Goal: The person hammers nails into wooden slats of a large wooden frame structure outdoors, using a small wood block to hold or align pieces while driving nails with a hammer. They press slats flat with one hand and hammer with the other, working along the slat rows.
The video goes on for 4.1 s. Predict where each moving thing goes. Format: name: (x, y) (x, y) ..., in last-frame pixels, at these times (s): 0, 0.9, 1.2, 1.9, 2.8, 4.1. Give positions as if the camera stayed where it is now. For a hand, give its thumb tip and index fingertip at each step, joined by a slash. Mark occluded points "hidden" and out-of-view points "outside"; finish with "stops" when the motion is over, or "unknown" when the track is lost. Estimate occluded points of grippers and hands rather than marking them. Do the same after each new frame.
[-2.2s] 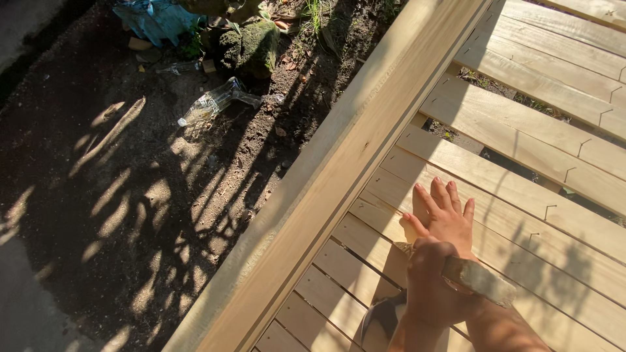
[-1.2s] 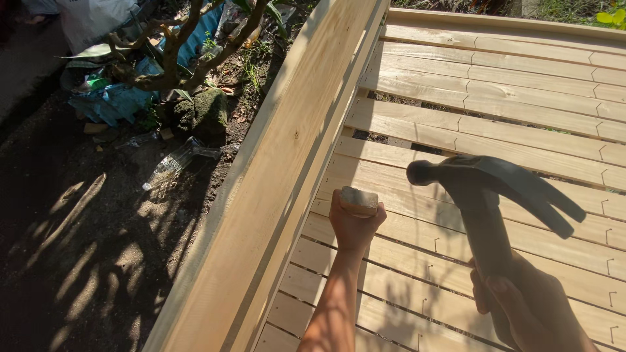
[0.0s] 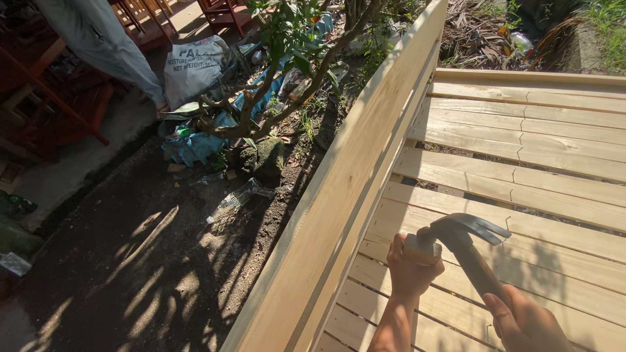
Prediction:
claw hammer: (473, 262) (481, 279) (498, 276) (510, 311) (450, 281) (398, 250)
wooden wedge block: (420, 251) (423, 258) (424, 258) (416, 264) stops
left hand: (441, 257)/(420, 243) (445, 262)/(420, 250) (445, 267)/(418, 251) (396, 304)/(377, 282) (388, 303)/(383, 277) (391, 286)/(388, 277)
right hand: (486, 295)/(490, 297) (488, 310)/(504, 302) (497, 294)/(497, 299) (496, 336)/(503, 334) (440, 304)/(447, 309) (410, 269)/(417, 260)

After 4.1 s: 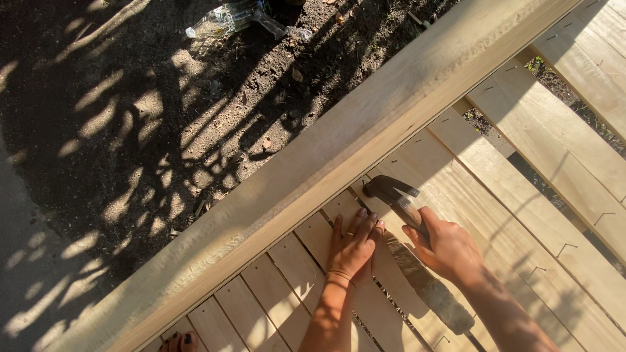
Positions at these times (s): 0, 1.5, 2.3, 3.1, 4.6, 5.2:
claw hammer: (411, 211) (462, 203) (460, 201) (419, 209) (459, 195) (472, 205)
left hand: (376, 231)/(379, 221) (378, 238)/(361, 201) (376, 235)/(362, 202) (378, 239)/(381, 211) (382, 227)/(386, 204) (382, 222)/(374, 205)
right hand: (410, 233)/(425, 226) (366, 185)/(367, 179) (452, 217)/(478, 201) (417, 227)/(430, 219) (457, 212)/(479, 198) (385, 179)/(387, 170)

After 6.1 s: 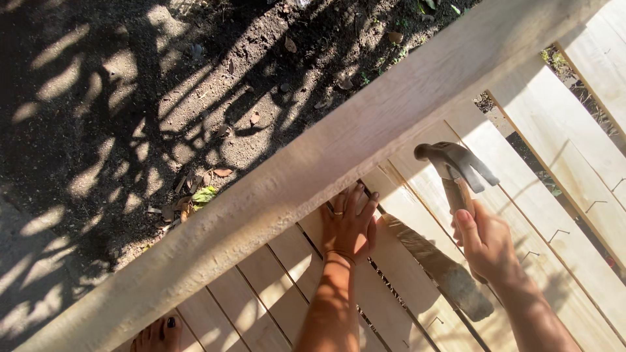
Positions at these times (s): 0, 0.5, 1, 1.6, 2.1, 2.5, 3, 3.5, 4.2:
claw hammer: (460, 196) (431, 197) (450, 209) (427, 192) (449, 192) (442, 198) (487, 229) (541, 335) outside
wooden wedge block: (442, 268) (442, 268) (442, 268) (442, 268) (442, 268) (442, 268) (442, 268) (442, 268) outside
left hand: (371, 218)/(374, 195) (374, 216)/(376, 193) (374, 212)/(377, 191) (371, 215)/(367, 196) (373, 215)/(363, 200) (373, 211)/(361, 200) (369, 205)/(362, 188) (316, 256)/(311, 240) (403, 334)/(431, 297)
right hand: (456, 208)/(453, 213) (434, 209)/(436, 212) (440, 213)/(437, 216) (431, 203)/(441, 205) (454, 207)/(458, 216) (442, 206)/(447, 215) (482, 244)/(492, 253) (517, 336)/(540, 343) (483, 311)/(502, 298)

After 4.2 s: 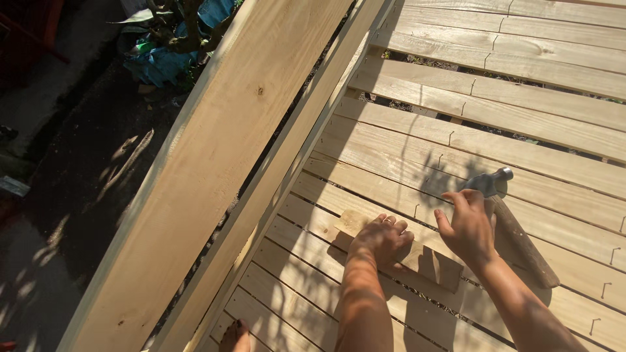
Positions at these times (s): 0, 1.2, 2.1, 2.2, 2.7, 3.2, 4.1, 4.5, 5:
claw hammer: (509, 227) (509, 227) (509, 227) (509, 227) (509, 227) (512, 228) (483, 170) (548, 165) (556, 165)
wooden wedge block: (406, 254) (389, 174) (450, 208) (460, 217) (412, 202) (425, 201) (403, 230) (409, 222) (405, 196)
long pale wooden slat: (438, 196) (438, 196) (438, 196) (438, 196) (438, 196) (460, 203) (459, 215) (464, 217) (434, 217)
left hand: (407, 270)/(412, 230) (415, 197)/(403, 173) (439, 216)/(452, 205) (446, 234)/(464, 219) (426, 222)/(410, 206) (443, 211)/(416, 193) (416, 233)/(400, 222) (427, 229)/(407, 217) (425, 218)/(408, 212)
right hand: (438, 211)/(446, 194) (442, 165)/(443, 163) (488, 250)/(480, 217) (494, 259)/(482, 225) (418, 229)/(418, 202) (483, 200)/(489, 205) (492, 187)/(492, 208) (542, 183)/(571, 182) (377, 151)/(384, 117)

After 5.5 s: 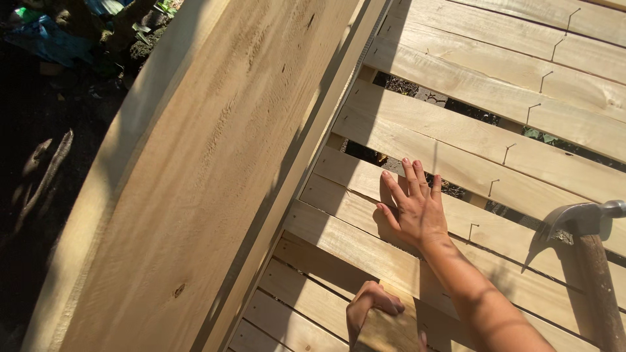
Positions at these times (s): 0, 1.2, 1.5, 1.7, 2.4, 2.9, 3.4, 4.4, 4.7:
claw hammer: (593, 264) (593, 264) (593, 264) (593, 264) (593, 264) (593, 264) (589, 260) outside outside
wooden wedge block: (389, 325) (363, 322) (374, 322) (373, 327) (380, 325) (388, 318) (421, 320) (439, 290) (445, 295)
long pale wooden slat: (419, 277) (391, 276) outside stops
left hand: (420, 324)/(390, 311) (403, 311)/(376, 298) (412, 317)/(385, 301) (413, 325)/(388, 306) (418, 321)/(391, 300) (421, 318)/(390, 297) (448, 326)/(414, 302) (455, 310)/(419, 286) (455, 310)/(420, 287)
right hand: (379, 206)/(386, 171) (376, 198)/(390, 170) (372, 198)/(390, 164) (376, 198)/(391, 171) (359, 219)/(381, 181) (397, 223)/(401, 193) (570, 275)/(611, 287) outside outside

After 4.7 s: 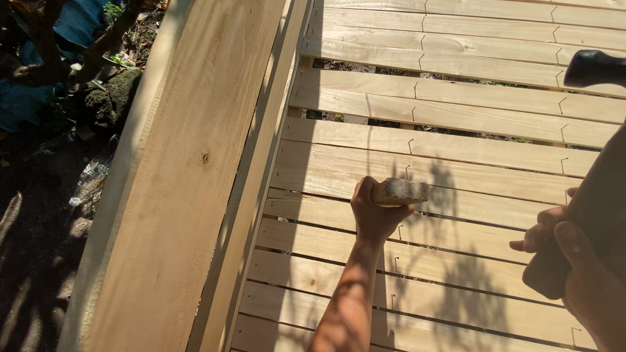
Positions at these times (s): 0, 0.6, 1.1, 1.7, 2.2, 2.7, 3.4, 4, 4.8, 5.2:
claw hammer: (597, 186) (492, 223) (503, 226) (436, 235) (433, 225) (420, 231) (399, 179) (387, 188) (369, 208) (369, 229)
wooden wedge block: (400, 193) (398, 188) (347, 176) (370, 186) (369, 186) (360, 187) (352, 177) (339, 179) (335, 179) (332, 182)
left hand: (411, 202)/(381, 193) (413, 198)/(384, 189) (379, 182)/(352, 170) (388, 192)/(367, 187) (389, 190)/(365, 187) (379, 193)/(351, 184) (367, 188)/(338, 182) (357, 186)/(329, 179) (354, 185)/(330, 179) (354, 187)/(326, 184)
right hand: (559, 227)/(561, 202) (506, 260)/(514, 244) (472, 244)/(476, 238) (406, 254)/(412, 250) (398, 246)/(403, 243) (386, 248)/(389, 245) (401, 187)/(405, 199) (390, 201)/(404, 197) (365, 214)/(358, 227) (367, 245)/(358, 256)

